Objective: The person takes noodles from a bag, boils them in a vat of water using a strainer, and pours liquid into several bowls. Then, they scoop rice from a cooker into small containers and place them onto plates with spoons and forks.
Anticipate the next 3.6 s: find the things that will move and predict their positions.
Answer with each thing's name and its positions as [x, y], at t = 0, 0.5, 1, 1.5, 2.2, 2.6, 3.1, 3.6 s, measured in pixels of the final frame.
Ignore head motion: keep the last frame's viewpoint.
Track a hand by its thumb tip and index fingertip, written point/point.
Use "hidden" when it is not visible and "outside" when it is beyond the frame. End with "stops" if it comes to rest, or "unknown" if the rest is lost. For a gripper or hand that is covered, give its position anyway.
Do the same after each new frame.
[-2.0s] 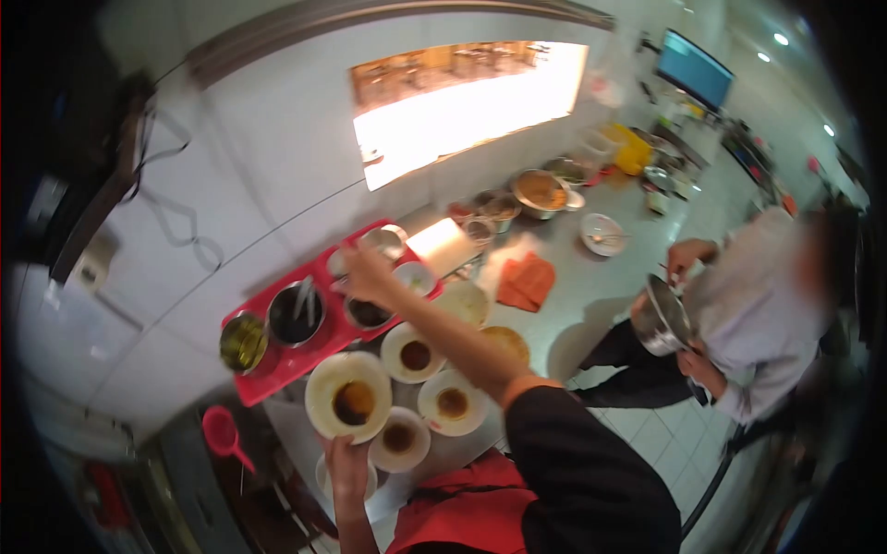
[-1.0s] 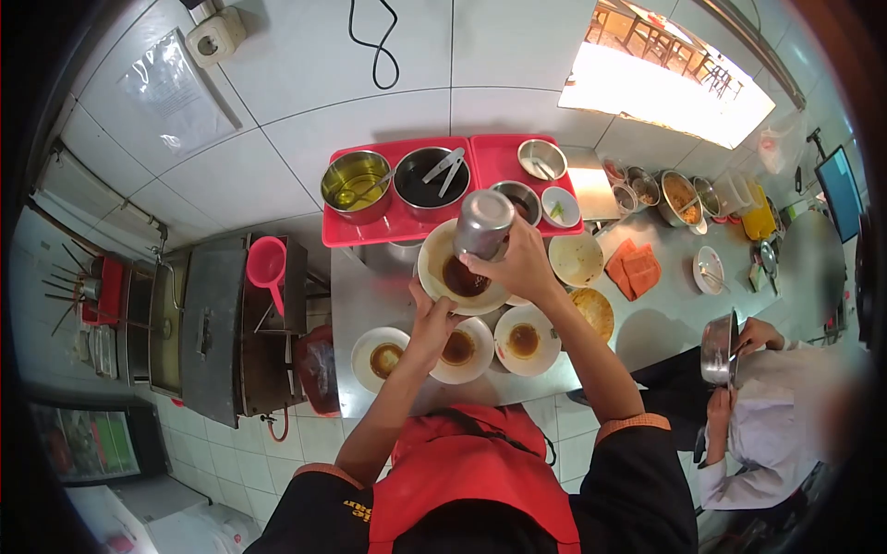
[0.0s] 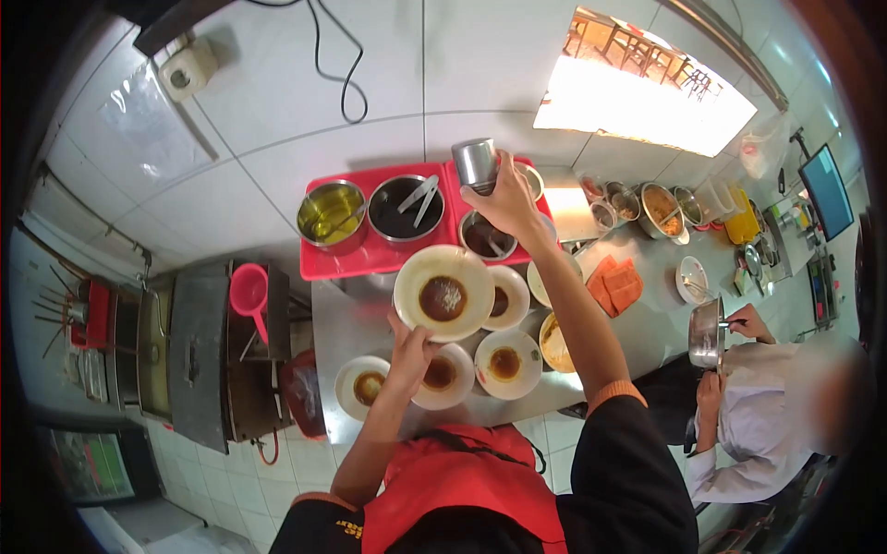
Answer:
cream bowl with sauce: [443, 294] [436, 295] [441, 275] [458, 254] [476, 243] [453, 272] [345, 319] hidden
small metal spoon: [518, 190] [518, 190] [517, 182] [497, 218] [520, 194] [520, 191] [520, 191] hidden
left hand: [429, 330]/[414, 304] [423, 335]/[407, 303] [424, 313]/[407, 279] [443, 288]/[428, 261] [464, 274]/[446, 247] [437, 306]/[422, 280] [328, 334]/[321, 312] [483, 391]/[480, 372]
right hand: [466, 192]/[494, 157] [515, 169]/[526, 167] [530, 183]/[529, 185] [526, 212]/[524, 209] [546, 194]/[541, 191] [548, 196]/[553, 177] [533, 500]/[541, 496] outside

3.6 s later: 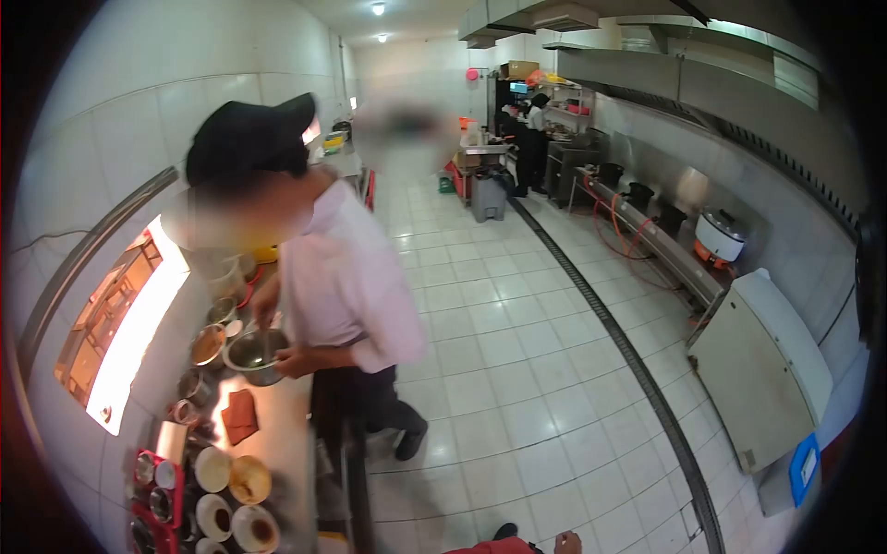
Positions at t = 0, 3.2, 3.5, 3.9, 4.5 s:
left hand: outside/[254, 553] [415, 185]/[415, 187] [399, 153]/[399, 155] [409, 157]/[409, 159] [403, 152]/[403, 153]
right hand: [558, 537]/[557, 538] [462, 176]/[463, 177] [449, 185]/[451, 188] [443, 153]/[446, 157] [450, 134]/[451, 134]

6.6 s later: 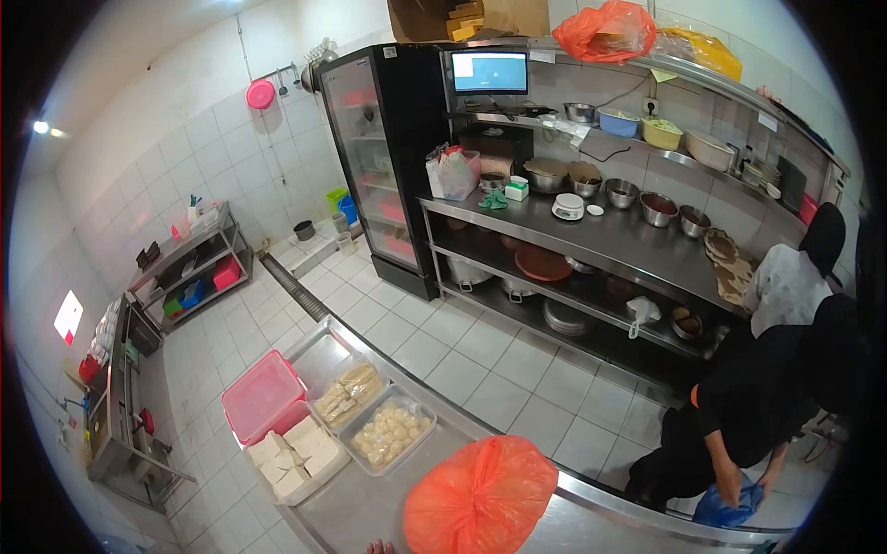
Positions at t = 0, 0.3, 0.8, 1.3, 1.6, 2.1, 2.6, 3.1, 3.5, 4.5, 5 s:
left hand: outside/[385, 545] outside/[387, 545] outside/[386, 546] outside/[385, 545] outside/[383, 549] outside unknown
right hand: [622, 534]/[641, 533] [621, 528]/[639, 528] [619, 522]/[634, 523] [618, 522]/[628, 524] outside outside unknown

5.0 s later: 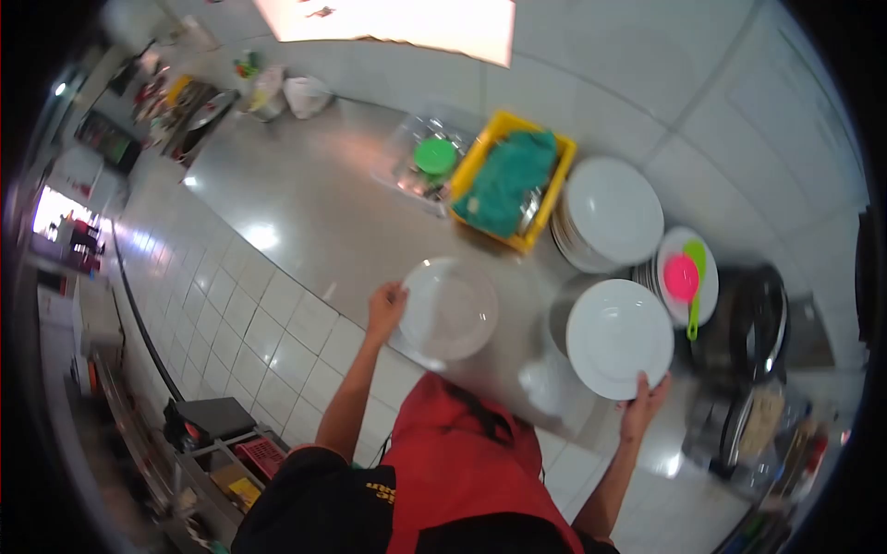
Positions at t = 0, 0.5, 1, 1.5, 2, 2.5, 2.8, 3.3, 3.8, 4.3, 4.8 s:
white plate: [445, 309] [474, 306] stops
white plate: [619, 338] [568, 347] [561, 340] stops
small pink bowl: [679, 276] [679, 276] [673, 260] [475, 340] [452, 425] [522, 465] [605, 492] [649, 491] [713, 464] [765, 431] [795, 327]
green rice paddle: [696, 281] [696, 281] [696, 281] [691, 269] [686, 257] [669, 403] [599, 510] [669, 514] [728, 484] [790, 446] [804, 355]
rice cooker lid: [759, 422] [759, 422] [759, 422] [759, 422] [759, 422] [759, 422] [759, 422] [759, 422] [761, 420] [812, 395] [816, 366]
left hand: [409, 290]/[404, 286] [411, 286]/[407, 268] [355, 322]/[357, 313] [460, 346]/[466, 323] [442, 449]/[447, 429] [516, 495]/[528, 472] [592, 509]/[598, 489] [659, 502]/[665, 495] [725, 476]/[723, 458] [778, 448]/[784, 418] [803, 343]/[802, 318]
right hand: [646, 373]/[660, 362] [586, 377]/[594, 375] [671, 271]/[678, 268] [524, 342]/[542, 320] [679, 274]/[686, 264] [653, 414]/[664, 395] [609, 518]/[619, 496] [693, 525]/[706, 511] [738, 482]/[756, 470] unknown

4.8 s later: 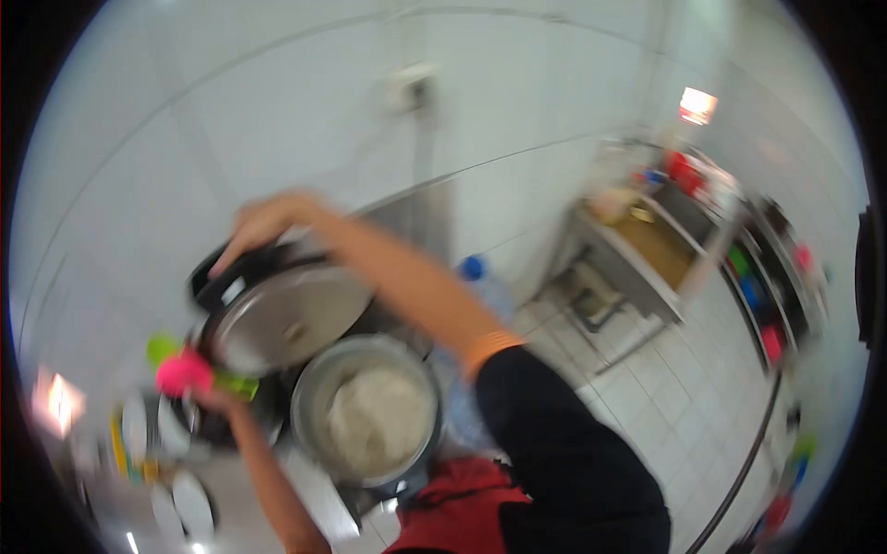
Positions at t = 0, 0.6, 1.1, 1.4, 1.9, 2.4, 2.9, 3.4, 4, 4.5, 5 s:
small pink bowl: [184, 375] [179, 328] [190, 308] [177, 344] [340, 509] [345, 535] [332, 499] [339, 429] [310, 453] [326, 461] [343, 439]
green rice paddle: [208, 374] [203, 343] [206, 329] [190, 361] [315, 475] [386, 413] [377, 421] [344, 423] [373, 426] [372, 416] [349, 415]
rice cooker lid: [288, 313] [282, 302] [284, 290] stops
left hand: [182, 381]/[184, 357] [172, 339]/[181, 323] [181, 321]/[197, 317] [171, 362]/[179, 341] [313, 503]/[323, 482] [315, 548]/[329, 526] [303, 506]/[318, 488] [312, 437]/[332, 415] [283, 463]/[299, 440] [297, 468]/[317, 448] [313, 442]/[337, 424]
right hand: [219, 278]/[252, 268] [249, 208]/[274, 212] [270, 219]/[287, 199] [304, 225]/[308, 215] [345, 472]/[341, 461] [394, 407]/[389, 409] [383, 421]/[382, 418] [372, 423]/[350, 412] [376, 430]/[369, 431] [381, 413]/[379, 413] [377, 425]/[353, 408]

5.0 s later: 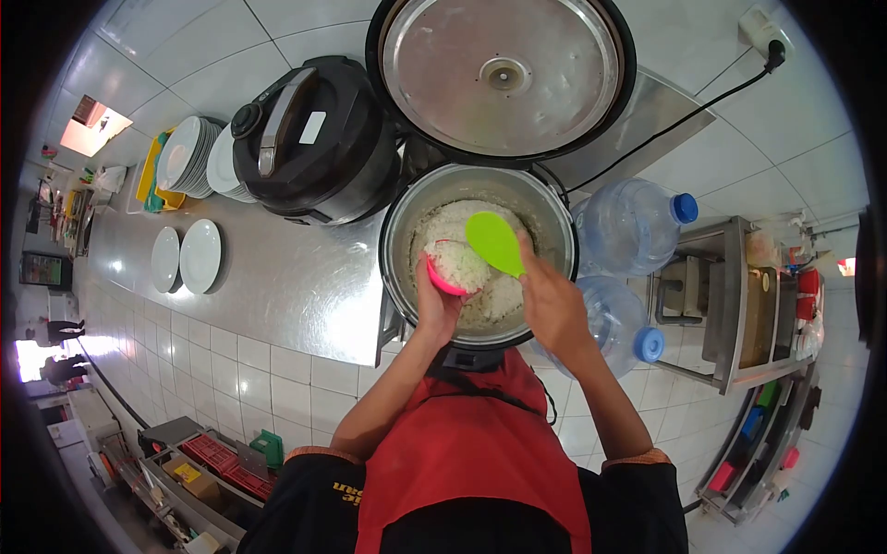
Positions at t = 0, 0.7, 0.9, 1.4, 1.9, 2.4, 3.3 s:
small pink bowl: [456, 267] [447, 271] [425, 260] [422, 274] [451, 265] [466, 277] [268, 287]
green rice paddle: [506, 255] [490, 234] [480, 278] [498, 252] [490, 275] [497, 242] [514, 321]
left hand: [419, 251]/[457, 245] [410, 250]/[453, 244] [384, 251]/[422, 238] [379, 264]/[418, 248] [416, 248]/[460, 243] [437, 250]/[476, 245] [226, 286]/[243, 262]
right hand: [525, 285]/[512, 249] [499, 243]/[486, 229] [493, 275]/[475, 272] [514, 263]/[499, 246] [512, 294]/[502, 260] [514, 271]/[506, 241] [511, 328]/[533, 305]

